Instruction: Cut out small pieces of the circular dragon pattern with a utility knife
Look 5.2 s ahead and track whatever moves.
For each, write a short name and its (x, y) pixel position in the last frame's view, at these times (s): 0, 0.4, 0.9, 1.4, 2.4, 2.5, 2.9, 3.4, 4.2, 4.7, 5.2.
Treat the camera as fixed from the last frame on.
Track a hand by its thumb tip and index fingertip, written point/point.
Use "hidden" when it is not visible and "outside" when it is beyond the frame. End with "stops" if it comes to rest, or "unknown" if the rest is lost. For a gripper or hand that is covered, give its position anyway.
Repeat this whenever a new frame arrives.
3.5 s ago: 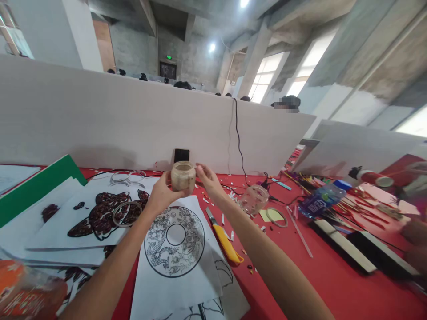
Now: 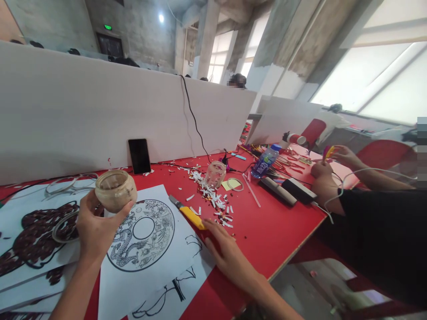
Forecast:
right hand: (210, 237)/(204, 221) (232, 194)/(228, 195) (230, 199)/(224, 200) (194, 196)/(191, 198) (224, 201)/(223, 203) (224, 203)/(222, 204) (219, 209)/(216, 211) (180, 198)/(178, 198) (202, 196)/(203, 189) (203, 195)/(203, 195) (212, 190)/(206, 189)

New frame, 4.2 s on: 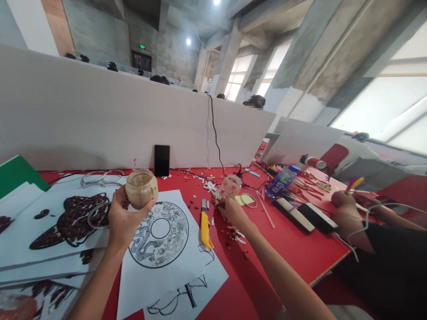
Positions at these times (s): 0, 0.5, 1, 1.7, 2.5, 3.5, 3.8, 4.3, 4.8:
right hand: (215, 207)/(216, 201) (216, 207)/(215, 206) (225, 203)/(218, 201) (223, 209)/(216, 207) (219, 203)/(214, 202) (192, 206)/(190, 207) (190, 207)/(187, 204) (204, 202)/(200, 203) (215, 221)/(209, 217)

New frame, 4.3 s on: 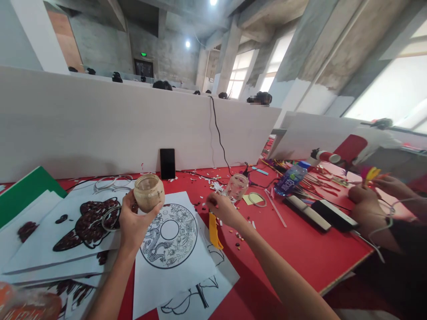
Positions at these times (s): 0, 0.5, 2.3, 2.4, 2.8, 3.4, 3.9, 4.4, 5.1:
small round beige jar: (149, 193) (152, 194) (151, 194) (151, 193) (150, 193) (157, 194) (198, 183) (201, 183) (205, 192)
left hand: (160, 202)/(138, 188) (163, 204)/(142, 190) (162, 203)/(142, 190) (162, 203)/(141, 190) (160, 202)/(140, 189) (167, 204)/(149, 190) (203, 194)/(192, 179) (198, 201)/(198, 188) (236, 259)/(230, 247)
right hand: (211, 203)/(207, 204) (222, 221)/(216, 217) (210, 209)/(206, 209) unknown

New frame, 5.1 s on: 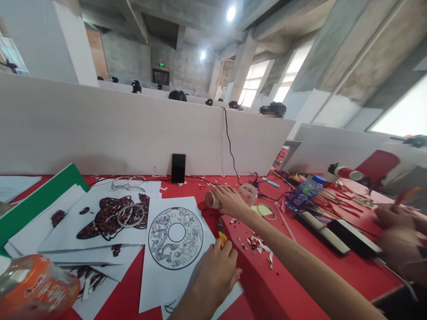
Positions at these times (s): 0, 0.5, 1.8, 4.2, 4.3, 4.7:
small round beige jar: (213, 199) (216, 199) (213, 180) (210, 182) stops
paper with circular dragon pattern: (175, 245) (175, 245) (175, 245) (174, 264) (176, 259) (177, 248)
left hand: (241, 270)/(235, 258) (240, 269)/(235, 259) (248, 277)/(239, 266) (194, 319)/(200, 306) (199, 316)/(202, 299) (158, 232)/(165, 222)
right hand: (220, 206)/(211, 191) (222, 202)/(210, 194) (208, 180)/(210, 173) (189, 207)/(184, 206) (198, 208)/(192, 204) (223, 236)/(218, 231)

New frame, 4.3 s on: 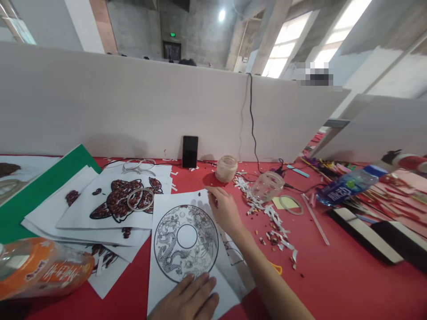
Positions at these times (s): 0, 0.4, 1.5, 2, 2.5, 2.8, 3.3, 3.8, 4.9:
thin roll of tape: (140, 199) (140, 199) (181, 220) (180, 218) (178, 220) (179, 217) (175, 219) (176, 220) (175, 226)
left hand: (210, 311)/(214, 293) (166, 221)/(174, 211) (183, 229)/(186, 227) (184, 229)/(187, 229) (181, 228)/(184, 230) (182, 230)/(187, 228) (180, 229)/(184, 229) (181, 230)/(184, 229) (177, 231)/(177, 243)
right hand: (211, 197)/(204, 192) (239, 229)/(233, 223) (192, 230)/(187, 217) (196, 223)/(196, 228) (192, 227)/(195, 214) (193, 225)/(191, 226) (191, 229)/(187, 223) (189, 231)/(187, 231) (186, 235)/(181, 238)

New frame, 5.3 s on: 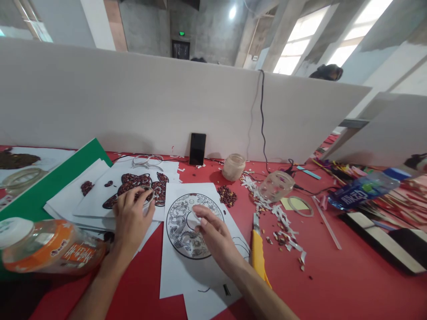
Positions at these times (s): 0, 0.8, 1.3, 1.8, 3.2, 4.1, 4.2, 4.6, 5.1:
short strip of white tape: (195, 220) (198, 226) (193, 231) (194, 223) (189, 237) (191, 238) (188, 236) (190, 239) hidden
left hand: (156, 201)/(158, 196) (194, 224)/(187, 233) (196, 228)/(190, 237) (178, 219)/(184, 218) (177, 233)/(192, 233) (179, 232)/(192, 234) (179, 232)/(192, 233) (178, 233)/(191, 233) (159, 209)/(168, 200)
right hand: (202, 221)/(193, 213) (208, 216)/(202, 213) (199, 234)/(193, 235) (207, 227)/(204, 230) (195, 247)/(191, 254) (194, 243)/(191, 245) (192, 244)/(189, 238) (185, 262)/(188, 263) (214, 229)/(208, 224)

